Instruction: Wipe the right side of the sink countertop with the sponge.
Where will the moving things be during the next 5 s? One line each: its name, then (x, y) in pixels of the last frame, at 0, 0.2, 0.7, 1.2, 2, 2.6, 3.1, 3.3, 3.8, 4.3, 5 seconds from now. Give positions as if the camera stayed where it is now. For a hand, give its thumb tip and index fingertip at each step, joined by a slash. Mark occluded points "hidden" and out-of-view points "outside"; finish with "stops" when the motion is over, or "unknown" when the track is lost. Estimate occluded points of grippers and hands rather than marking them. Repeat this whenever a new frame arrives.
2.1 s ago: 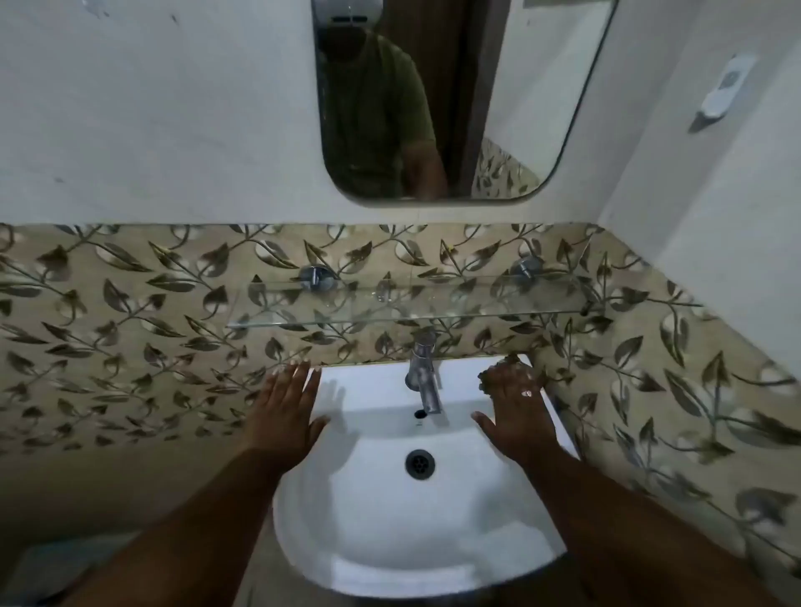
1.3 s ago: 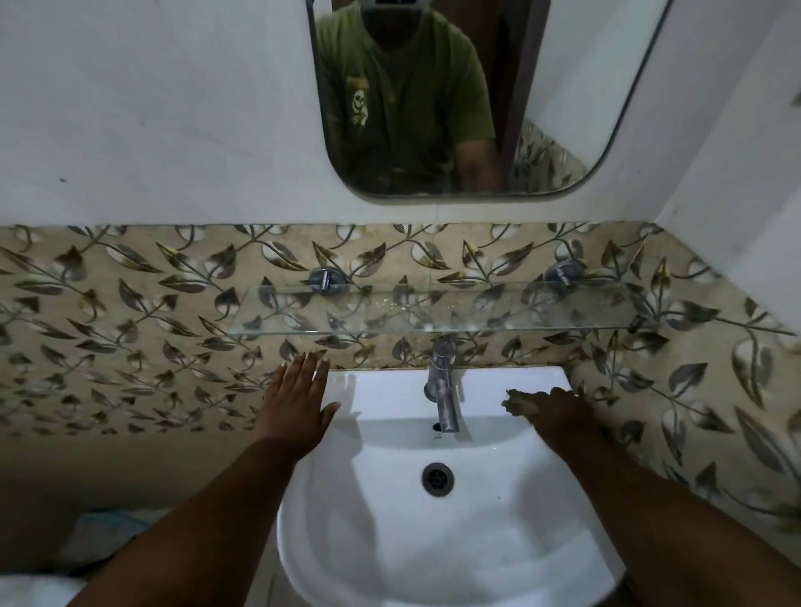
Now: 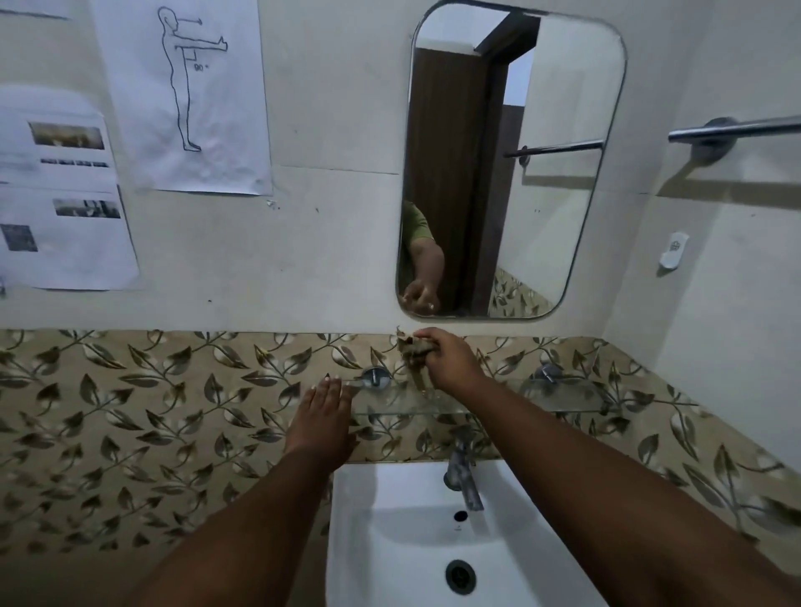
olive green sponge cloth: (414, 352) (376, 371) (375, 387) (398, 381) (433, 391) (446, 388) (454, 387) (482, 383) (491, 387) (496, 390) (527, 389)
left hand: (357, 428)/(344, 378) (355, 428)/(341, 377) (351, 421)/(339, 377) (356, 428)/(341, 376) (362, 431)/(341, 380) (357, 433)/(335, 388) (357, 436)/(335, 391) stops
right hand: (434, 357)/(415, 336) (387, 376)/(377, 359) (339, 402)/(349, 379) (360, 397)/(370, 376) (408, 425)/(401, 401) (423, 421)/(420, 395) (437, 414)/(429, 390) (460, 397)/(458, 380) (472, 405)/(465, 384) (481, 412)/(471, 388) (509, 405)/(500, 383)

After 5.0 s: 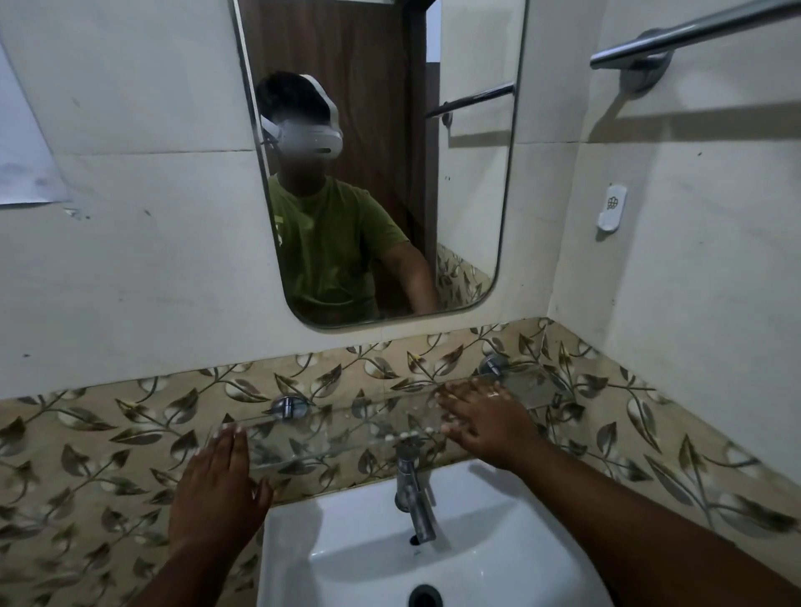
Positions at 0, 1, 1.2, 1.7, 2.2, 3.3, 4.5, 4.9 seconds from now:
olive green sponge cloth: (466, 397) (495, 390) (506, 379) (509, 380) (516, 378) (529, 371) hidden (542, 381)
left hand: (264, 495)/(233, 442) (268, 498)/(233, 465) (271, 501)/(234, 467) (273, 503)/(238, 468) (283, 499)/(251, 461) (274, 504)/(241, 475) (272, 496)/(238, 460) (274, 497)/(239, 463)
right hand: (444, 424)/(438, 391) (472, 424)/(462, 395) (479, 400)/(473, 378) (483, 400)/(481, 377) (481, 389)/(492, 369) (462, 355)/(519, 358) (461, 382)/(539, 379) (467, 401)/(516, 382)

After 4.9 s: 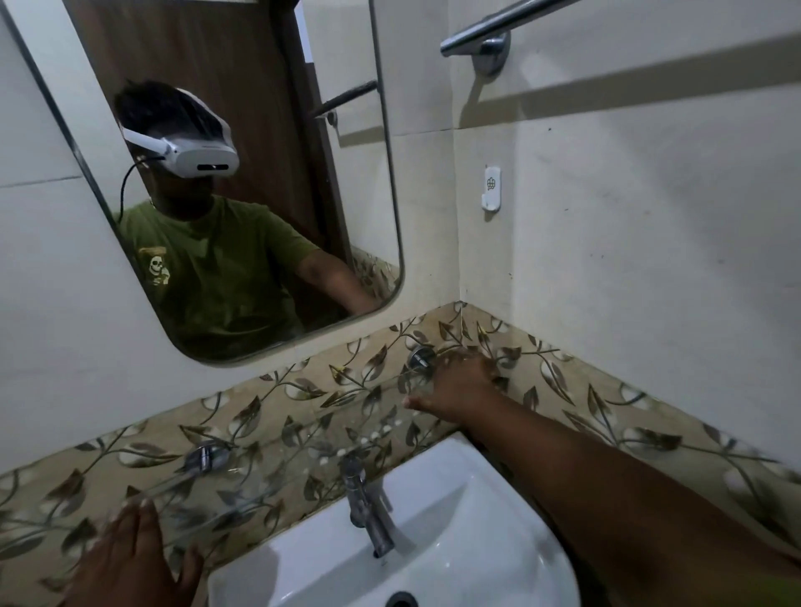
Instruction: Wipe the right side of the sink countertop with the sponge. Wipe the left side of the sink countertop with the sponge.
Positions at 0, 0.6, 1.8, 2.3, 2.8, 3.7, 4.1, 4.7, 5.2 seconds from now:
olive green sponge cloth: (466, 363) (451, 367) outside (323, 590) (273, 592) (225, 498) (235, 497) (282, 469) (314, 460)
left hand: (201, 567)/(153, 540) (205, 572)/(151, 546) (190, 564)/(141, 498) (191, 569)/(141, 499) (192, 570)/(146, 500) (189, 550)/(156, 493) (195, 551)/(153, 493) stops
right hand: (397, 402)/(444, 369) (393, 397)/(430, 367) outside/(305, 601) (359, 547)/(312, 560) (309, 540)/(262, 564) (253, 476)/(228, 497) (290, 469)/(229, 479) (343, 455)/(284, 452) (350, 454)/(320, 442)

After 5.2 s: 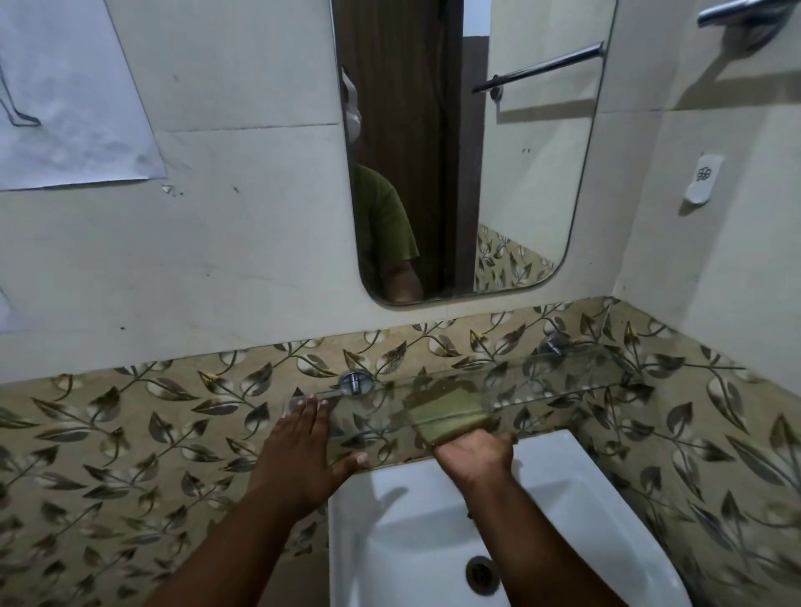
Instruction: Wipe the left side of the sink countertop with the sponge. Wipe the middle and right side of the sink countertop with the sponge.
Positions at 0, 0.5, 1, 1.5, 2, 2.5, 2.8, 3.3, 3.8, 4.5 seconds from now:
olive green sponge cloth: (444, 411) (469, 414) (496, 410) (509, 403) (551, 397) (593, 385) (597, 371) (624, 425) (569, 326) (355, 367)
left hand: (361, 453)/(322, 397) (362, 452)/(322, 396) (362, 453)/(322, 396) (362, 453)/(320, 397) (363, 455)/(321, 402) (363, 455)/(320, 406) stops
right hand: (480, 415)/(450, 397) (532, 411)/(477, 396) (567, 397)/(502, 389) (579, 395)/(515, 387) (632, 403)/(572, 387) (632, 379)/(594, 378) (636, 372)/(616, 372) (658, 410)/(629, 391) (546, 328)/(557, 337) (335, 399)/(341, 367)

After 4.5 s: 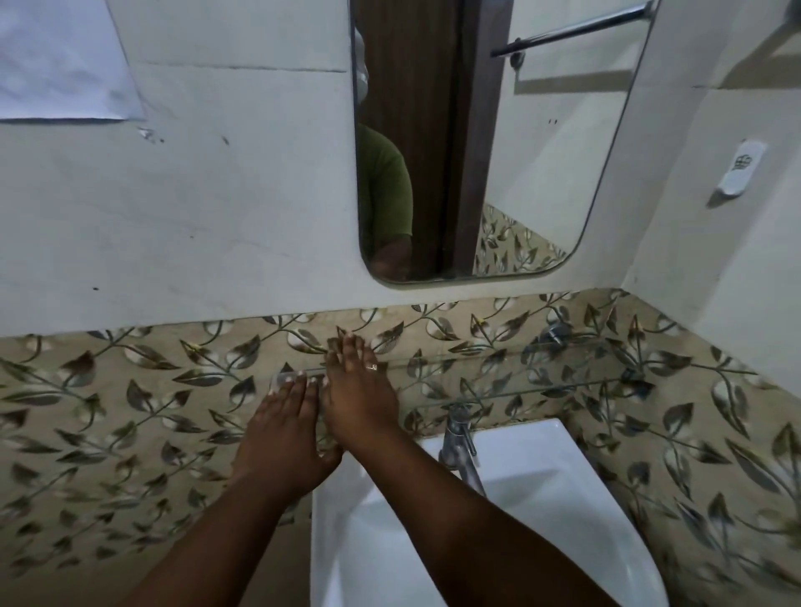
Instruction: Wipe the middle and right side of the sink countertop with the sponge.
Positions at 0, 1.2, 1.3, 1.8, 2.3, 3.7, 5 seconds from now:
olive green sponge cloth: (349, 345) (392, 366) (411, 365) (457, 357) (488, 355) (604, 346) (398, 451)
left hand: (340, 445)/(309, 387) (339, 448)/(308, 383) (338, 449)/(306, 386) (336, 449)/(306, 388) (336, 450)/(305, 390) (336, 450)/(304, 396) (323, 445)/(313, 376)
right hand: (326, 378)/(333, 344) (389, 397)/(384, 368) (409, 391)/(401, 360) (451, 381)/(440, 354) (480, 377)/(472, 348) (576, 348)/(595, 334) (441, 429)/(392, 416)

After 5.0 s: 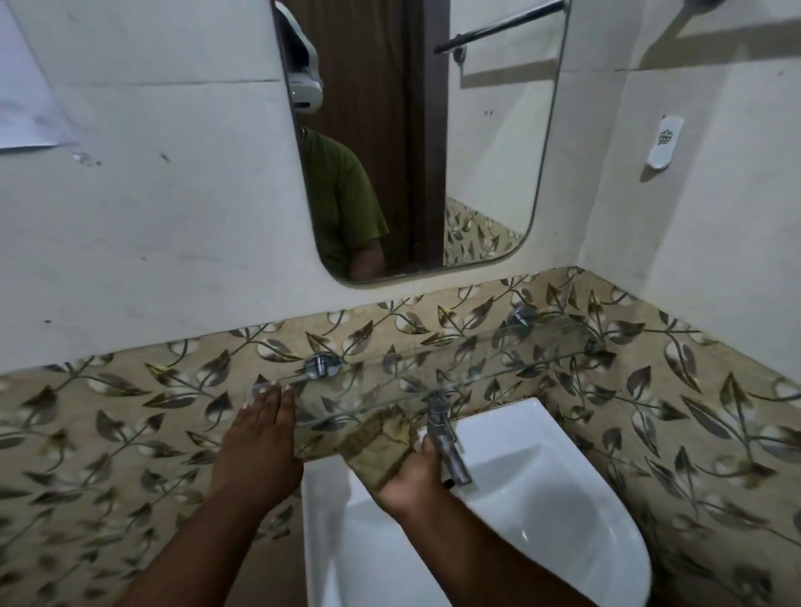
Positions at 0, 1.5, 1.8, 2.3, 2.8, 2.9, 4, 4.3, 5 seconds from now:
olive green sponge cloth: (377, 447) (475, 362) (483, 364) (523, 355) (567, 363) (572, 382) (428, 348) (476, 354) hidden
left hand: (302, 451)/(284, 384) (283, 471)/(277, 397) (280, 476)/(277, 404) (280, 499)/(276, 416) (281, 494)/(277, 413) (280, 490)/(277, 412) (282, 478)/(276, 406) (285, 484)/(277, 409) (288, 489)/(279, 413)
right hand: (417, 420)/(368, 414) (521, 364)/(483, 362) (539, 368)/(490, 356) (570, 362)/(534, 361) (595, 390)/(570, 359) (608, 391)/(593, 361) (422, 357)/(427, 348) (466, 369)/(468, 359) (542, 330)/(544, 332)

